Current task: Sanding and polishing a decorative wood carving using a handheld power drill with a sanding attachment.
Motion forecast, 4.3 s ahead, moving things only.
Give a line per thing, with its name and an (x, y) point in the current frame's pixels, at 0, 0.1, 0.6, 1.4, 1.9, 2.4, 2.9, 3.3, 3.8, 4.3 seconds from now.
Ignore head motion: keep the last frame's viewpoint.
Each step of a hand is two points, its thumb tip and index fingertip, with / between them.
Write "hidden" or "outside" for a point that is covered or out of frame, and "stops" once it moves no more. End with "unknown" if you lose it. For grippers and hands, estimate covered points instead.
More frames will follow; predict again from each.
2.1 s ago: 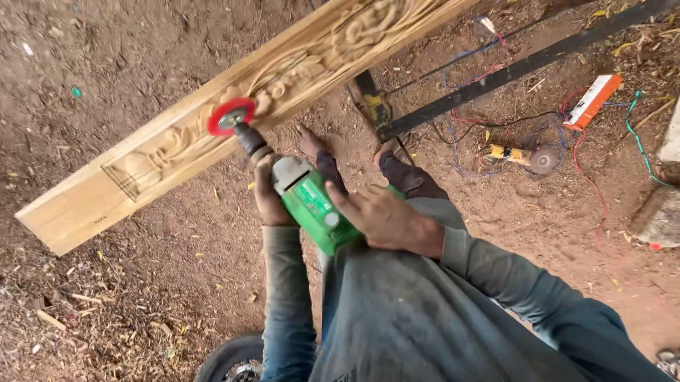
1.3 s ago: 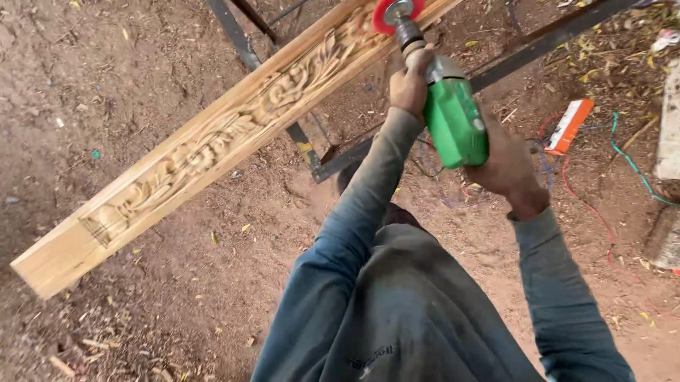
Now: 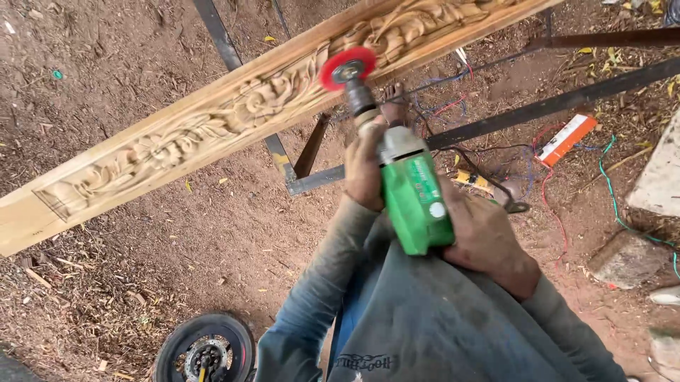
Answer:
green power drill with red sanding wheel: (406, 170) (435, 157) (440, 149) (433, 149) (515, 123) (426, 140) (389, 156) (424, 149) (429, 163) (508, 120)
left hand: (374, 125)/(389, 122) (408, 106)/(419, 107) (417, 98)/(425, 102) (403, 103)/(416, 100) (496, 68)/(506, 74) (395, 91)/(415, 94) (352, 118)/(374, 118) (391, 107)/(411, 99) (395, 112)/(412, 110) (488, 66)/(501, 71)
right hand: (434, 239)/(442, 172) (457, 226)/(472, 163) (457, 217)/(485, 153) (464, 212)/(470, 145) (517, 202)/(553, 129) (445, 201)/(463, 136) (430, 210)/(424, 148) (450, 220)/(456, 151) (456, 224)/(472, 156) (514, 196)/(540, 126)

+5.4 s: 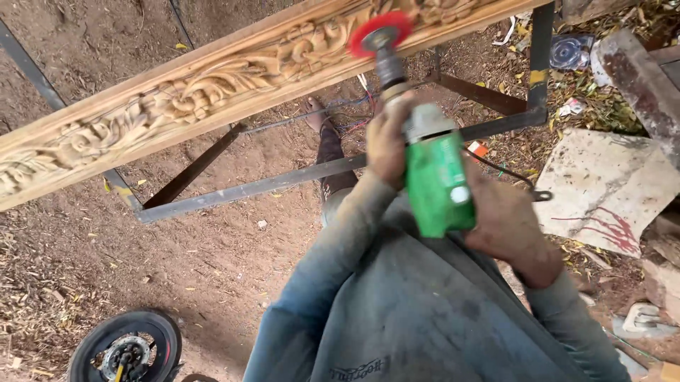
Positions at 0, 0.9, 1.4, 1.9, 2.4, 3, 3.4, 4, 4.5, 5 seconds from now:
green power drill with red sanding wheel: (430, 151) (445, 142) (467, 139) (447, 132) (434, 138) (488, 125) (533, 119) (458, 158) (352, 149) (420, 129)
left hand: (403, 101)/(418, 100) (425, 87)/(438, 97) (454, 86)/(463, 95) (427, 78)/(433, 78) (398, 88)/(412, 91) (468, 70)/(478, 69) (534, 58)/(534, 71) (463, 102)/(461, 106) (322, 105)/(335, 103) (399, 74)/(412, 76)
right hand: (457, 216)/(470, 148) (475, 212)/(488, 145) (481, 196)/(506, 137) (478, 186)/(484, 125) (475, 205)/(478, 129) (491, 199)/(527, 127) (522, 198)/(556, 135) (444, 222)/(486, 165) (386, 206)/(385, 140) (435, 201)/(450, 132)

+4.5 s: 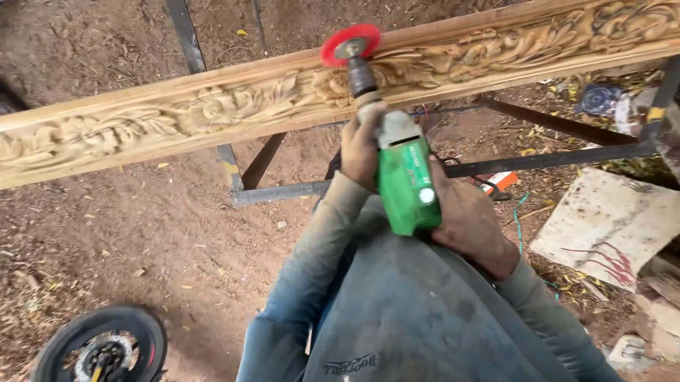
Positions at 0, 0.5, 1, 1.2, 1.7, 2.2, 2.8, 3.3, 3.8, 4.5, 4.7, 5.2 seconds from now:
green power drill with red sanding wheel: (401, 156) (468, 148) (451, 152) (460, 152) (491, 141) (492, 143) (462, 152) (407, 158) (451, 156) (435, 167) (432, 168) (441, 167)
left hand: (379, 109)/(390, 109) (458, 94)/(467, 97) (441, 99)/(452, 101) (447, 95)/(457, 105) (482, 87)/(491, 92) (491, 92)/(496, 100) (446, 102)/(456, 104) (380, 107)/(403, 113) (426, 105)/(439, 105) (407, 116)/(420, 119) (407, 120)/(422, 123) (415, 115)/(431, 122)
right hand: (423, 215)/(439, 153) (469, 218)/(500, 156) (458, 221)/(493, 158) (465, 219)/(500, 160) (484, 212)/(527, 155) (487, 216)/(529, 157) (470, 220)/(503, 152) (452, 225)/(453, 156) (463, 228)/(489, 157) (458, 230)/(471, 165) (467, 234)/(471, 165) (484, 236)/(487, 166)

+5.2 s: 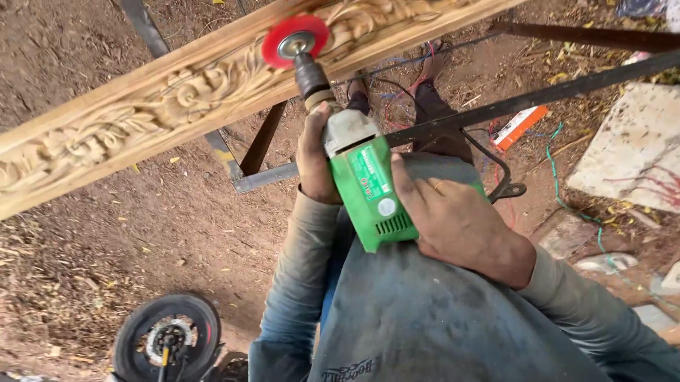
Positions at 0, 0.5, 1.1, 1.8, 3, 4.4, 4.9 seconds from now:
green power drill with red sanding wheel: (358, 161) (380, 149) (381, 147) (360, 160) (361, 137) (386, 133) (401, 135)
left hand: (319, 108)/(342, 109) (339, 99)/(364, 101) (340, 99)/(366, 101) (327, 116)/(337, 108) (334, 83)/(358, 88) (374, 65)/(392, 77) (393, 65)/(408, 78)
right hand: (423, 226)/(400, 152) (437, 217)/(421, 141) (443, 216)/(416, 145) (405, 223)/(391, 155) (407, 223)/(398, 145) (410, 220)/(422, 149) (428, 218)/(441, 151)

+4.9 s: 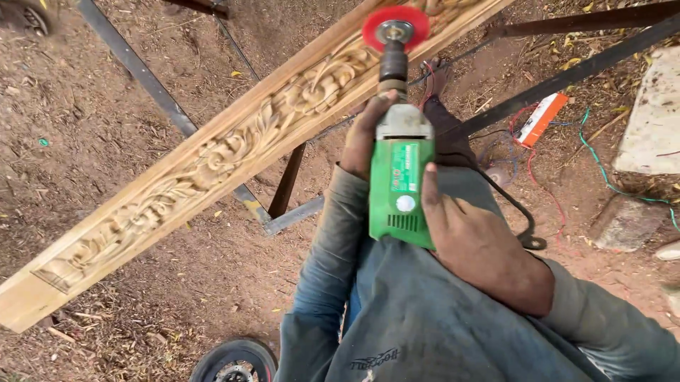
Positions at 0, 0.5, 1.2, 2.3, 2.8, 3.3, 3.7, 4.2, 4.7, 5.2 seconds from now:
green power drill with red sanding wheel: (402, 154) (388, 152) (421, 150) (391, 167) (378, 168) (370, 159) (369, 148) (407, 144) (413, 149) (421, 155)
left hand: (388, 94)/(405, 102) (362, 97)/(383, 102) (408, 89)/(424, 93) (367, 120)/(382, 118) (362, 116)/(378, 121) (359, 105)/(375, 111) (354, 94)/(370, 104) (406, 96)/(415, 95) (412, 96)/(422, 96) (420, 97)/(432, 106)
right hand: (436, 228)/(435, 165) (433, 220)/(414, 163) (471, 237)/(450, 160) (451, 238)/(415, 170) (421, 254)/(394, 176) (399, 245)/(390, 162) (406, 217)/(394, 159) (429, 237)/(427, 151) (437, 242)/(433, 158) (435, 233)/(443, 164)

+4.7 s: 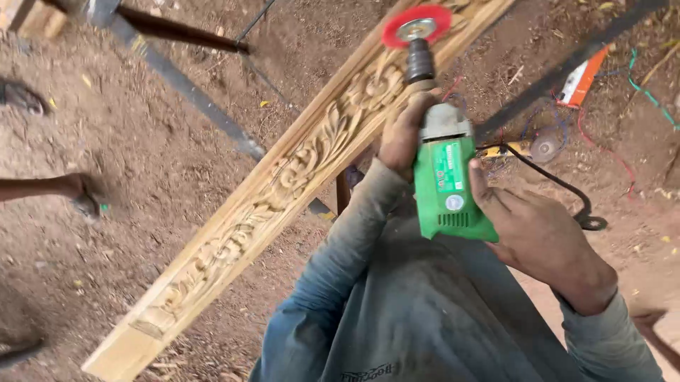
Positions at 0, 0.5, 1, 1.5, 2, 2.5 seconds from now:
green power drill with red sanding wheel: (445, 154) (455, 158) (448, 172) (461, 181) (449, 169) (447, 171)
left hand: (434, 99)/(444, 98) (444, 99)/(457, 106) (428, 117)/(443, 120) (435, 127)/(448, 129) (428, 114)/(435, 118) (427, 115)/(435, 117)
right hand: (488, 247)/(471, 162) (484, 238)/(483, 166) (486, 253)/(477, 181) (513, 251)/(489, 186) (481, 235)/(480, 169) (474, 228)/(478, 169)

